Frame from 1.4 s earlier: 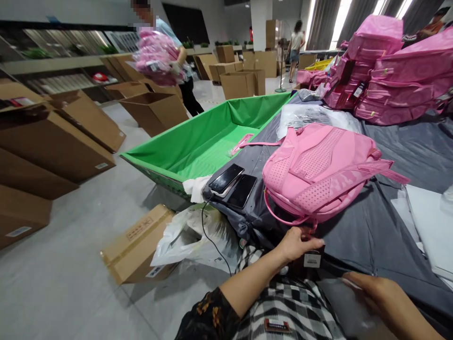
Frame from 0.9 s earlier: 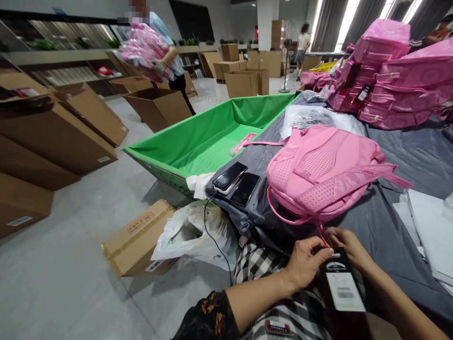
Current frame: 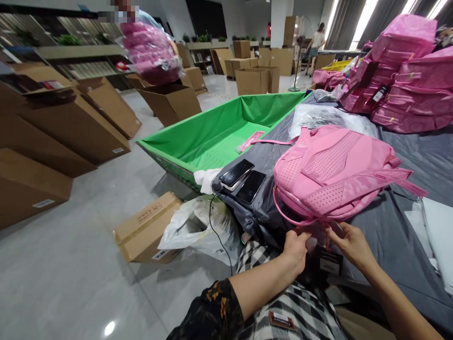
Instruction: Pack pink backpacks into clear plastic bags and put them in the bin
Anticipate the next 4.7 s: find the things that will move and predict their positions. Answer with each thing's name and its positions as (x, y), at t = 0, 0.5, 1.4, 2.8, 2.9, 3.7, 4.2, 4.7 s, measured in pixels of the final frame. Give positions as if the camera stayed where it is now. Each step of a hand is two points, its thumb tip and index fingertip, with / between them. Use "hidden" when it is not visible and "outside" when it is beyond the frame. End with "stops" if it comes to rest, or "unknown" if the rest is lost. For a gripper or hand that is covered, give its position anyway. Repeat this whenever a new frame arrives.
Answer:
translucent white wrapping sheet: (347, 271) (347, 275) (371, 284) (342, 286) (342, 289) (340, 278) (338, 281) (347, 282)
left hand: (317, 229)/(312, 227) (322, 221)/(318, 221) (322, 229)/(318, 228) (323, 229)/(322, 227) (328, 231)/(327, 227) (323, 231)/(320, 226) (324, 231)/(316, 230) (333, 237)/(321, 232)
right hand: (324, 228)/(328, 238) (331, 219)/(334, 224) (322, 238)/(317, 229) (328, 229)/(327, 232) (329, 229)/(328, 232) outside/(387, 332) outside outside

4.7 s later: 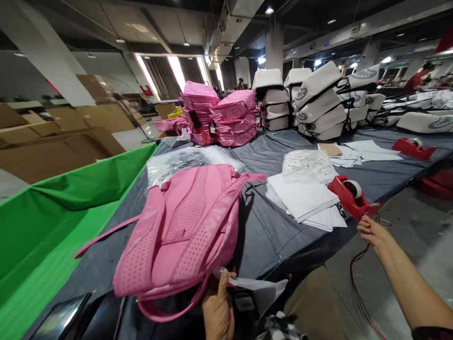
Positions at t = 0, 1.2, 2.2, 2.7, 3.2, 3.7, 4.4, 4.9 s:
pink backpack: (184, 231) (184, 231) (208, 243) (233, 242) (229, 227) (208, 223) (223, 234) (224, 228)
translucent white wrapping sheet: (260, 290) (251, 298) (268, 298) hidden hidden hidden hidden hidden
left hand: (226, 271)/(224, 271) (218, 274)/(220, 265) outside (148, 215)/(148, 222) (128, 192)/(133, 196) (127, 188)/(118, 204) (190, 185)/(176, 194) (200, 184)/(189, 175)
right hand: (356, 204)/(367, 220) (226, 264)/(229, 266) (251, 289)/(257, 294) unknown

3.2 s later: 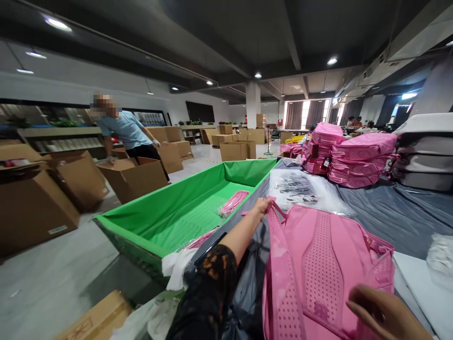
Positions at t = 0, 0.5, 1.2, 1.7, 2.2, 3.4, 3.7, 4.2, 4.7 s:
pink backpack: (326, 274) (314, 256) (318, 276) (323, 271) (322, 262) (325, 263) (320, 261) (313, 266) (323, 314)
left hand: (274, 195)/(274, 199) (284, 196)/(272, 201) (307, 210)/(295, 211) (317, 214)/(310, 202) (360, 249)/(360, 253) (357, 333)/(347, 338) (295, 208)/(292, 212) (302, 217)/(304, 212) (297, 239)/(299, 236)
right hand: (344, 308)/(352, 316) (277, 208)/(276, 209) unknown

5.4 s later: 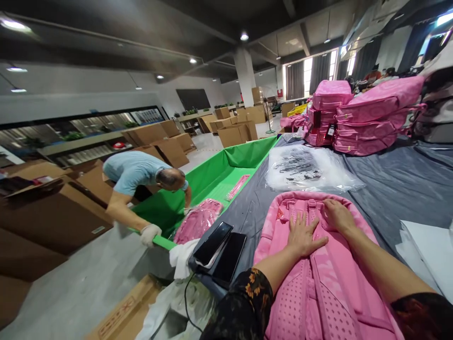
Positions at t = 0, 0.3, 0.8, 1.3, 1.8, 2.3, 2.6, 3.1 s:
pink backpack: (322, 269) (326, 269) (322, 270) (314, 255) (318, 260) (312, 255) (313, 243) (302, 229)
left hand: (330, 239)/(319, 219) (327, 238)/(320, 220) (312, 218)/(311, 212) (327, 309)/(315, 301) (319, 241)/(319, 232) (319, 240)/(312, 217) (318, 243)/(310, 219) (318, 246)/(308, 218)
right hand: (325, 207)/(322, 203) (339, 203)/(337, 200) (316, 257)/(303, 247) (308, 256)/(297, 243) (306, 335)/(301, 335) (300, 273)/(292, 274) (306, 201)/(305, 204) (296, 184)/(302, 187)

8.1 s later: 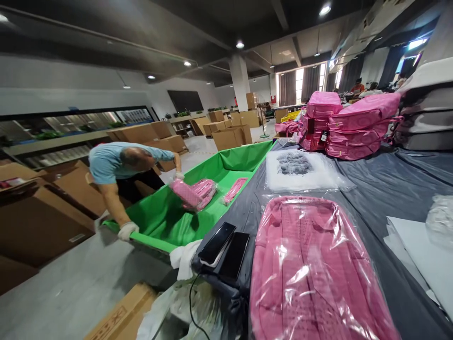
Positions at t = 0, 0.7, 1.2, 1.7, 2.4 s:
dark red hang tag with white label: hidden (353, 323) (353, 332) outside hidden

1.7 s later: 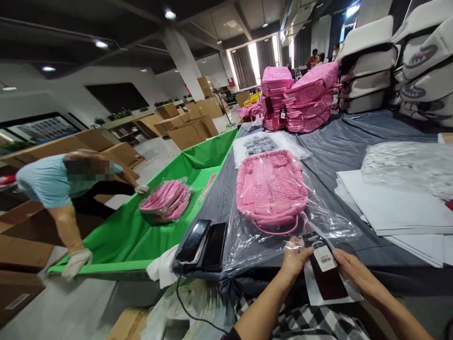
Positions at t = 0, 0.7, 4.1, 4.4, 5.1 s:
left hand: (316, 246)/(305, 247) (320, 259)/(322, 269) (219, 268)/(231, 259) (218, 243)/(229, 252) (277, 232)/(275, 236)
right hand: (329, 252)/(320, 257) (344, 269)/(334, 255) unknown

